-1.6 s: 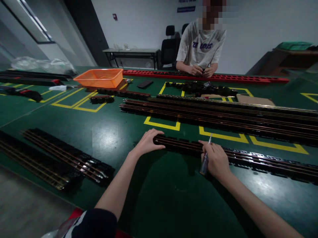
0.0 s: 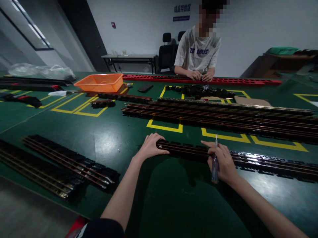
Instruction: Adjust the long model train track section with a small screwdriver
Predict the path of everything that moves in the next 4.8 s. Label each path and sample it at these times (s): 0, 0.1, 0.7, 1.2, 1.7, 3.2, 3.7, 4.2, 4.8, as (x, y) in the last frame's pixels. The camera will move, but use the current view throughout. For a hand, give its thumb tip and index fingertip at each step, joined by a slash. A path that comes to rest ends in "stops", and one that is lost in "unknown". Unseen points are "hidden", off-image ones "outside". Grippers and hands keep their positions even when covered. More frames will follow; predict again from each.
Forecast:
small clear-handled screwdriver: (215, 163) (216, 162) (195, 129) (185, 128) (183, 129) (183, 128) (177, 123) (178, 122) (183, 122)
long black model train track section: (236, 159) (233, 158) (230, 158) (227, 157) (223, 156) (223, 155) (221, 148) stops
left hand: (168, 152)/(164, 141) (168, 152)/(164, 141) (168, 152)/(164, 141) (167, 151)/(164, 140) (168, 150)/(163, 140) (168, 148)/(165, 139) (161, 138)/(159, 131) (160, 138)/(159, 130) (157, 138)/(161, 131)
right hand: (210, 156)/(207, 156) (208, 154)/(205, 153) (180, 128)/(176, 132) (173, 130)/(176, 132) (172, 131)/(174, 133) (174, 131)/(173, 133) (168, 126)/(168, 127) (171, 123)/(172, 125) (175, 124)/(176, 126)

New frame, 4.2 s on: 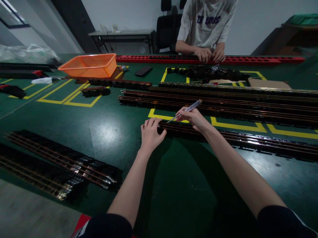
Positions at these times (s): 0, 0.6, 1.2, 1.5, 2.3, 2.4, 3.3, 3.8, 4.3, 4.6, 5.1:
small clear-handled screwdriver: (186, 110) (191, 111) (190, 112) (187, 113) (187, 113) (188, 113) (193, 111) (192, 112) (189, 113) (189, 113) (192, 112)
left hand: (164, 129)/(163, 121) (161, 129)/(164, 121) (159, 128)/(166, 122) (157, 128)/(165, 121) (169, 130)/(165, 121) (169, 130)/(165, 121) (162, 129)/(164, 120) (160, 128)/(164, 120) (159, 129)/(165, 121) (167, 131)/(166, 121) (169, 131)/(165, 123)
right hand: (177, 112)/(177, 115) (182, 114)/(182, 116) (180, 115)/(181, 117) (178, 116)/(178, 118) (178, 116)/(178, 118) (178, 116)/(179, 117) (184, 114)/(184, 116) (182, 114)/(182, 117) (179, 117)/(179, 118) (180, 117)/(180, 118) (185, 115)/(185, 117)

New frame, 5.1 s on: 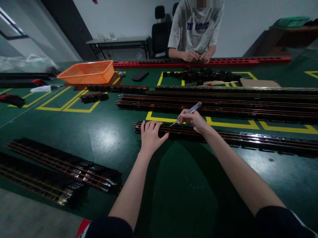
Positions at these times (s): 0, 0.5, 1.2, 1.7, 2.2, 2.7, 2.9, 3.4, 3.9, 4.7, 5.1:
small clear-handled screwdriver: (187, 113) (193, 113) (195, 112) (194, 112) (190, 112) (187, 113) (189, 113) (193, 113) (195, 113) (196, 113) (192, 114)
left hand: (167, 132)/(162, 125) (167, 132)/(162, 125) (167, 132)/(162, 125) (167, 132)/(163, 125) (161, 131)/(162, 123) (157, 130)/(164, 123) (156, 130)/(163, 123) (157, 131)/(164, 123) (166, 132)/(165, 124) (167, 131)/(164, 125) (162, 131)/(165, 123)
right hand: (180, 116)/(181, 118) (187, 114)/(187, 118) (189, 114)/(189, 117) (188, 114)/(188, 117) (182, 115)/(181, 118) (179, 116)/(179, 118) (181, 116)/(180, 118) (185, 116)/(185, 118) (188, 115)/(188, 118) (188, 115)/(189, 118) (184, 116)/(183, 118)

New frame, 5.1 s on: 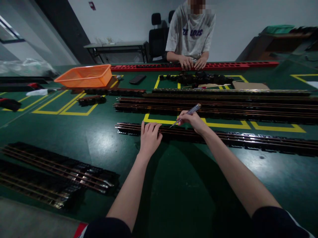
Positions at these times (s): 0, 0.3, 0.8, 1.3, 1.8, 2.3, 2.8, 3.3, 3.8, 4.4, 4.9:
long black model train track section: (217, 138) (216, 138) (214, 137) (211, 137) (211, 137) (211, 137) (209, 137) (208, 137) (207, 137) stops
left hand: (159, 132)/(161, 125) (158, 132)/(162, 125) (153, 132)/(160, 124) (150, 132)/(157, 125) (161, 133)/(161, 126) (160, 132)/(162, 125) (155, 132)/(160, 125) (153, 132)/(160, 125) (154, 133)/(162, 126) (165, 133)/(163, 126) (161, 132)/(164, 126)

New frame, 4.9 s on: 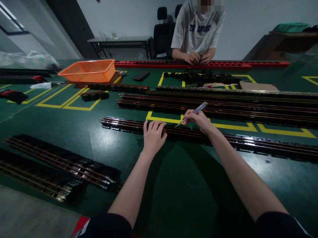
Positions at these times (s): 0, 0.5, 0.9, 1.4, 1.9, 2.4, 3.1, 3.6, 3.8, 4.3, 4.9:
small clear-handled screwdriver: (193, 114) (190, 115) (192, 115) (192, 115) (199, 114) (202, 117) (202, 119) (202, 119) (203, 119) (212, 118) (214, 117)
long black model train track section: (209, 138) (208, 138) (208, 138) (210, 138) (211, 139) (214, 140) (220, 140) (221, 139) (223, 140) stops
left hand: (164, 131)/(167, 124) (160, 130)/(166, 124) (159, 130)/(166, 124) (159, 131)/(165, 125) (160, 131)/(167, 125) (159, 131)/(167, 125) (168, 134)/(169, 125) (168, 131)/(169, 127) (168, 132)/(172, 125) (168, 132)/(173, 127) (173, 134)/(178, 127)
right hand: (185, 116)/(184, 119) (182, 118)/(181, 120) (185, 118)/(184, 120) (184, 119)/(184, 121) (192, 116)/(192, 119) (193, 119)/(192, 122) (193, 121)/(192, 124) (192, 121)/(192, 123) (194, 120)/(193, 123) (205, 120)/(204, 123) (206, 119)/(205, 123)

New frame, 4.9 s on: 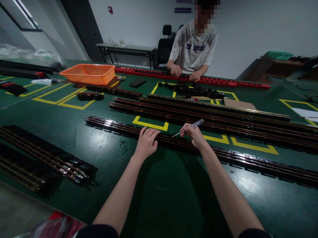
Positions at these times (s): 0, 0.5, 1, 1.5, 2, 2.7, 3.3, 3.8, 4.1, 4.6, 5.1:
small clear-handled screwdriver: (190, 127) (190, 127) (190, 128) (191, 127) (193, 127) (194, 128) (196, 132) (203, 132) (207, 133) stops
left hand: (154, 139)/(161, 133) (162, 140)/(162, 134) (162, 139)/(164, 133) (158, 138)/(164, 133) (157, 137)/(163, 133) (156, 139)/(164, 133) (166, 140)/(164, 133) (164, 139)/(163, 133) (164, 139)/(163, 133) (164, 139)/(163, 133) (169, 144)/(170, 134)
right hand: (183, 128)/(182, 131) (183, 128)/(183, 131) (183, 128)/(183, 131) (184, 128)/(183, 131) (186, 128)/(185, 131) (187, 129)/(186, 132) (188, 133)/(187, 134) (195, 134)/(193, 135) (198, 134)/(197, 136) (201, 133)/(201, 136) (201, 133)/(200, 136)

